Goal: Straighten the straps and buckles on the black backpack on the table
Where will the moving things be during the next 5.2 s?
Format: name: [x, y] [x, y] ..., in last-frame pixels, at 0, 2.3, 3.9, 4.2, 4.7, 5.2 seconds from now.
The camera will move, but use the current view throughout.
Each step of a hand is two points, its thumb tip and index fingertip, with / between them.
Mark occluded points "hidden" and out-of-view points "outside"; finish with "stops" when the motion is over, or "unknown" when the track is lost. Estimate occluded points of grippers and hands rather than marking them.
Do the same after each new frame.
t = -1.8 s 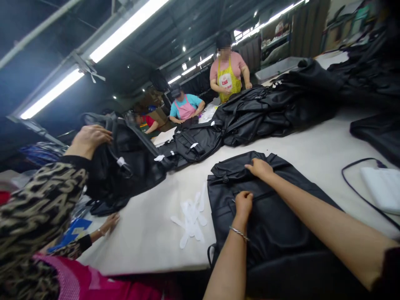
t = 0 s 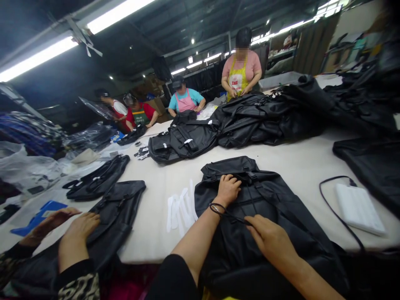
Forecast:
black backpack with buckled flap: [256, 221] [254, 204] [254, 224] [257, 224] [254, 225] [247, 220]
right hand: [251, 228]/[245, 221] [237, 210]/[236, 211] [248, 215]/[248, 223] [244, 213]/[246, 217] [253, 246]/[259, 255] [258, 213]/[257, 213]

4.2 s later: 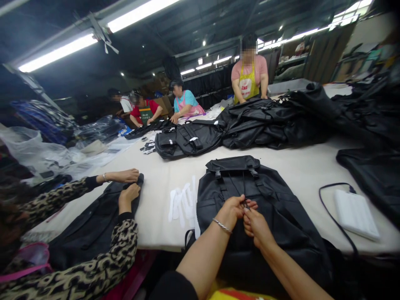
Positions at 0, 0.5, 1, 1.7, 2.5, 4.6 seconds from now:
black backpack with buckled flap: [255, 217] [252, 219] [246, 213] [252, 211] [251, 216] [241, 201]
right hand: [244, 206]/[244, 211] [249, 234]/[254, 243] [257, 205]/[255, 205] [250, 230]/[247, 234] [261, 242]/[255, 242] [241, 192]/[244, 195]

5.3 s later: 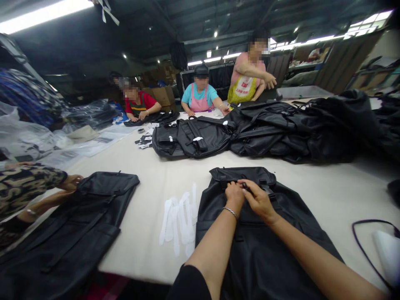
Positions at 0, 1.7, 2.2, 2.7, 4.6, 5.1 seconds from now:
black backpack with buckled flap: [259, 235] hidden [247, 188] [245, 189] [256, 233] [255, 230]

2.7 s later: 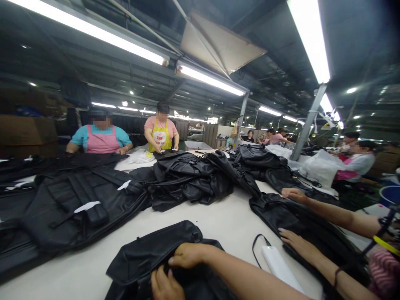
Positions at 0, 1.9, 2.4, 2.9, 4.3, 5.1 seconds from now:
black backpack with buckled flap: [172, 283] outside outside outside outside outside
left hand: [168, 269]/[162, 265] [167, 281]/[165, 266] [167, 285]/[164, 269] [172, 285]/[174, 285] [183, 276]/[189, 257] outside
right hand: [170, 267]/[169, 269] [165, 257]/[168, 264] unknown

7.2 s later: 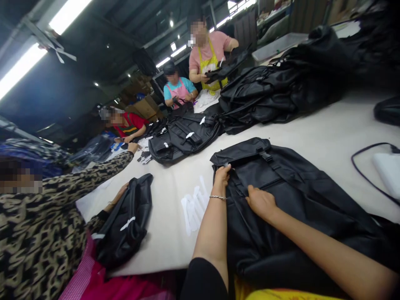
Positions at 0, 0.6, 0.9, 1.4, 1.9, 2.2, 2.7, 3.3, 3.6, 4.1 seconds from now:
black backpack with buckled flap: [288, 210] [287, 212] [289, 210] [291, 212] [294, 216] [289, 219] [290, 219] [284, 211] [285, 207] [285, 211]
right hand: [247, 197]/[251, 195] [247, 198]/[250, 205] [248, 198]/[251, 205] [255, 208]/[262, 217] [257, 216]/[263, 226] [260, 221]/[266, 232] [258, 225]/[259, 232] [315, 194]/[319, 193] [317, 192]/[320, 200] [316, 202]/[317, 205]

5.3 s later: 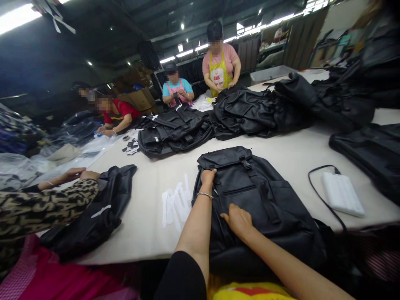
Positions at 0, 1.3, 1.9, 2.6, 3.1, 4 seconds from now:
black backpack with buckled flap: [250, 207] [250, 208] [245, 204] [249, 206] [246, 207] [241, 210]
left hand: [216, 170]/[214, 174] [217, 170]/[212, 171] [229, 196]/[225, 183] [271, 261]/[259, 231] [225, 256]/[219, 240] [162, 213]/[159, 210]

